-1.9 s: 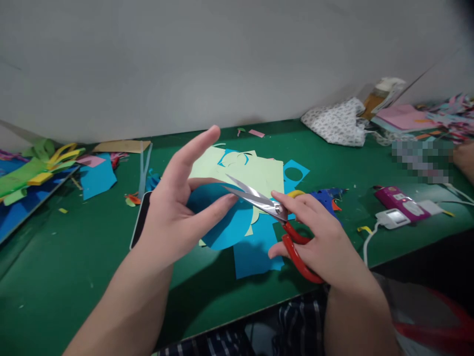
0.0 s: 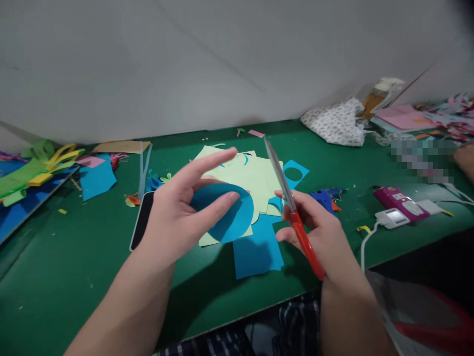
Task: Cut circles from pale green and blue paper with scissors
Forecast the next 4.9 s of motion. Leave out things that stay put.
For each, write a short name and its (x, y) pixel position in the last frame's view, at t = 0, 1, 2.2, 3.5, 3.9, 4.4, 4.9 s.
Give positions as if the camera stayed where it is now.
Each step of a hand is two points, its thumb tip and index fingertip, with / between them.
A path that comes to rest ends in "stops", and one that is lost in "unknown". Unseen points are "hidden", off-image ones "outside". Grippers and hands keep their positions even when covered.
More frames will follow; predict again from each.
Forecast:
scissors with red and yellow handles: (292, 208) (269, 195) (264, 196) (258, 225) stops
blue paper circle: (224, 212) (244, 222) (235, 218) (226, 218) stops
left hand: (236, 197)/(234, 156) (245, 218)/(238, 191) (238, 215)/(236, 209) (231, 213)/(231, 206) stops
right hand: (266, 227)/(275, 198) (253, 210)/(256, 194) (242, 212)/(251, 193) (258, 267)/(249, 222) (260, 265)/(249, 224) (258, 262)/(249, 229) (257, 263)/(251, 232)

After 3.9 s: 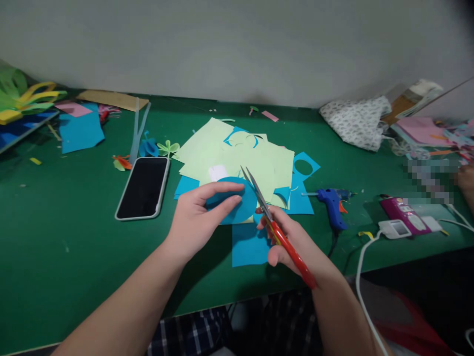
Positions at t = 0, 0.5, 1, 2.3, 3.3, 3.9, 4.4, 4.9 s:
scissors with red and yellow handles: (269, 216) (268, 215) (269, 216) (271, 219) (271, 222) (272, 220) (272, 220) (286, 205)
left hand: (240, 197)/(243, 189) (239, 197)/(241, 189) (239, 198)/(241, 190) (239, 200)/(243, 194) (240, 199)/(243, 193) (240, 201)/(246, 198) (240, 202)/(247, 199) (245, 204)/(249, 195)
right hand: (271, 261)/(255, 212) (269, 257)/(254, 217) (267, 258)/(256, 220) (271, 268)/(258, 215) (268, 264)/(256, 225) (272, 265)/(258, 219) (270, 263)/(257, 221) (264, 228)/(270, 207)

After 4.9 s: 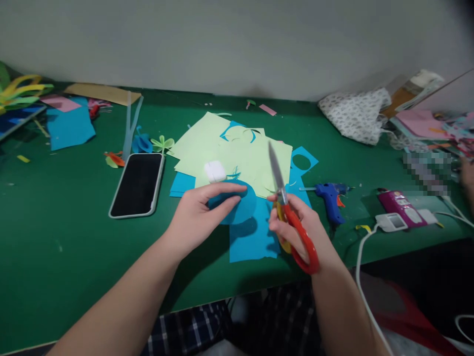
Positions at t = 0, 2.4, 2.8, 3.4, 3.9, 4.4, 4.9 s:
scissors with red and yellow handles: (283, 199) (252, 218) (252, 218) (253, 219) (255, 219) (265, 214) (260, 217)
blue paper circle: (233, 202) (210, 197) (210, 197) (210, 197) (210, 197) (215, 200) (217, 203)
left hand: (241, 198)/(245, 190) (225, 186)/(201, 151) unknown
right hand: (260, 222)/(266, 202) (239, 220)/(240, 217) (236, 226)/(240, 218) (234, 249)/(242, 222) (233, 271)/(246, 224) (264, 257)/(253, 220) (240, 261)/(246, 218)

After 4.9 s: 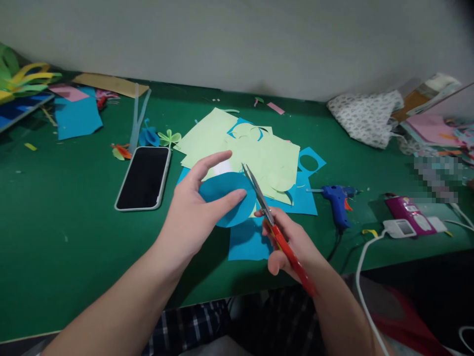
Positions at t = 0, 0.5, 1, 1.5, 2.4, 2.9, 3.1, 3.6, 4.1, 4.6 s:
scissors with red and yellow handles: (270, 217) (269, 216) (269, 216) (270, 216) (272, 215) (289, 195) (299, 186) (281, 209) stops
blue paper circle: (227, 200) (229, 200) (229, 200) (228, 201) (229, 201) (242, 203) (249, 208) (235, 200) (236, 202) (237, 203)
left hand: (244, 188)/(231, 154) (244, 189)/(232, 154) (243, 188)/(233, 155) (244, 189)/(233, 155) (244, 189)/(233, 156) (256, 194)/(246, 177) (262, 201)/(254, 181) (247, 188)/(238, 179) (246, 194)/(240, 187) (249, 195)/(243, 188)
right hand: (249, 260)/(254, 217) (251, 255)/(258, 223) (252, 270)/(255, 218) (251, 265)/(257, 221) (262, 261)/(259, 219) (259, 215)/(268, 195) (268, 207)/(276, 188) (258, 246)/(268, 204) (262, 241)/(271, 206) (260, 244)/(272, 208)

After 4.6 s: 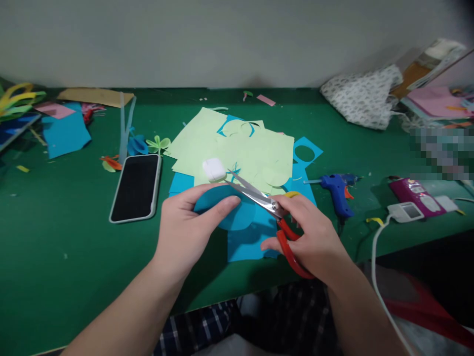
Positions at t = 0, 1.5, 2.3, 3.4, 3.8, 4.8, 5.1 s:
scissors with red and yellow handles: (276, 208) (275, 207) (275, 207) (276, 209) (289, 205) (261, 222) (261, 222)
blue paper circle: (225, 206) (225, 206) (226, 206) (227, 206) (226, 206) (243, 199) (251, 202)
left hand: (236, 197)/(230, 190) (236, 196)/(230, 189) (236, 198)/(232, 192) (237, 199)/(232, 191) (239, 194)/(233, 182) (244, 188)/(242, 178) (246, 193)/(245, 173)
right hand: (256, 244)/(265, 206) (257, 243)/(264, 204) (255, 249)/(263, 199) (256, 248)/(264, 204) (264, 224)/(275, 195) (255, 193)/(253, 196) (261, 186)/(260, 196)

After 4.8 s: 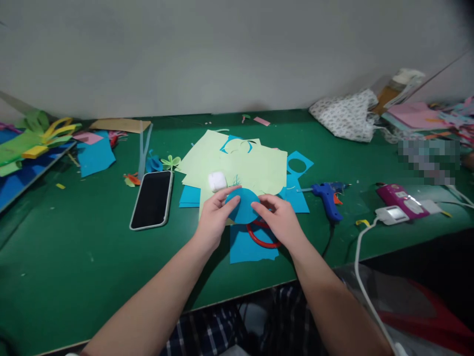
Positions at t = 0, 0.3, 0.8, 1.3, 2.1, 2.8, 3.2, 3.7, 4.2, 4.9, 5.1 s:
scissors with red and yellow handles: (256, 223) (256, 223) (256, 223) (256, 223) (249, 215) (273, 192) (269, 213) stops
blue paper circle: (242, 206) (249, 207) (248, 206) (231, 203) (230, 208) (228, 214) stops
left hand: (243, 195)/(241, 188) (245, 200)/(244, 184) (245, 200)/(244, 188) (239, 196)/(227, 177) (241, 200)/(224, 173) stops
right hand: (252, 200)/(251, 203) (257, 194)/(257, 203) (258, 194)/(256, 204) (244, 214)/(246, 227) (257, 222)/(254, 204) (260, 235)/(269, 184) (252, 263)/(260, 215) (254, 258)/(263, 211) stops

